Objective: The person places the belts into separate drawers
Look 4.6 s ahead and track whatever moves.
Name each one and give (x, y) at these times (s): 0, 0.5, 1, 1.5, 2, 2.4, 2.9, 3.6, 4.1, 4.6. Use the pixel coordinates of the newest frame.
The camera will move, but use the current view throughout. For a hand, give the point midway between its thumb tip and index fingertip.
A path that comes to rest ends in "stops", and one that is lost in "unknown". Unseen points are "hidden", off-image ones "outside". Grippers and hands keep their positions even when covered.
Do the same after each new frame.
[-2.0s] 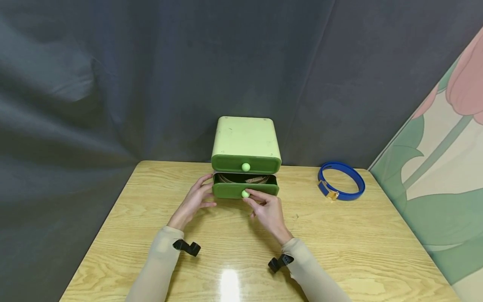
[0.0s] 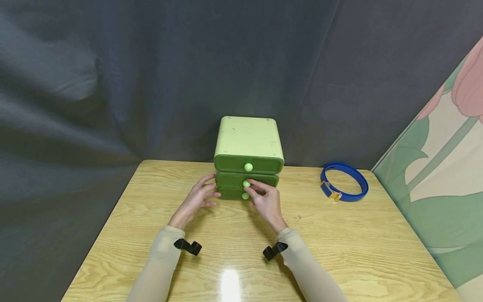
left hand: (220, 178) (219, 179) (221, 182) (221, 183) (222, 182) (222, 182) (219, 184) (221, 186) (220, 188) (221, 190)
right hand: (251, 185) (251, 184) (251, 194) (251, 191) (251, 191) (251, 192) (248, 197) (248, 203) (248, 208) (248, 214)

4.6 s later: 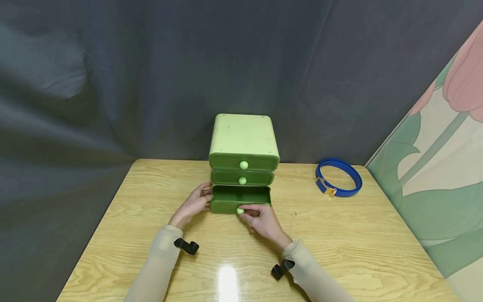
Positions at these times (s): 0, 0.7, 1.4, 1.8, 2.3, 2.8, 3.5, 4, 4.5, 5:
right hand: (244, 212) (244, 216) (244, 220) (244, 222) (245, 224) (245, 228) (246, 230) (250, 230) (262, 223) (276, 211)

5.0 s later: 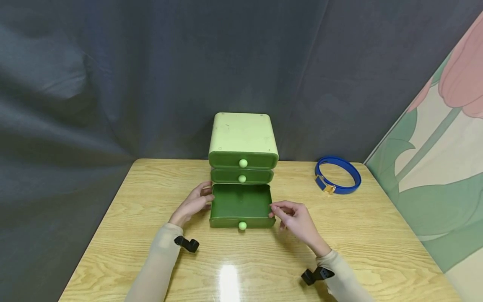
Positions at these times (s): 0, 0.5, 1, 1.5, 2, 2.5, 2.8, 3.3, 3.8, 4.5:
right hand: (276, 208) (290, 197) (300, 191) (310, 188) (316, 186) (322, 184) (325, 183) (328, 182) (330, 182) (329, 187)

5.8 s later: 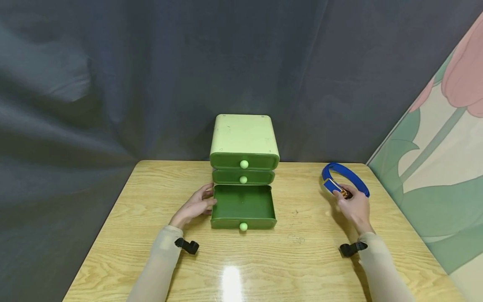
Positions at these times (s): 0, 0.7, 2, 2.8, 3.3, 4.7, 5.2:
coiled blue belt with gold buckle: (346, 181) (337, 183) (313, 191) (292, 205) (272, 208) (247, 200) (246, 198)
right hand: (342, 188) (335, 192) (317, 208) (301, 223) (286, 226) (261, 210) (258, 208)

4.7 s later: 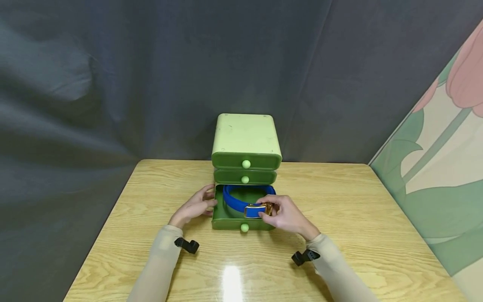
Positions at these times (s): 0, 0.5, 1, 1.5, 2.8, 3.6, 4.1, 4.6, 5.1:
right hand: (262, 211) (260, 208) (257, 208) (255, 209) (253, 213) (254, 214) (255, 213) (255, 209) (255, 204)

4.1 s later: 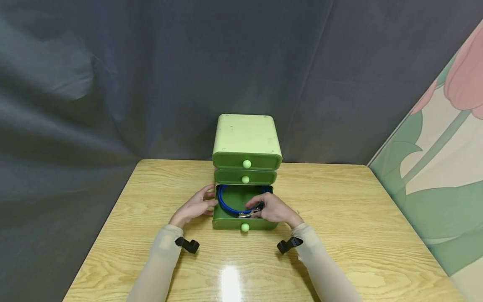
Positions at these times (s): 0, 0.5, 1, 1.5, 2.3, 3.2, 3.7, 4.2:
right hand: (255, 213) (255, 209) (255, 204) (256, 205) (252, 223) (248, 233) stops

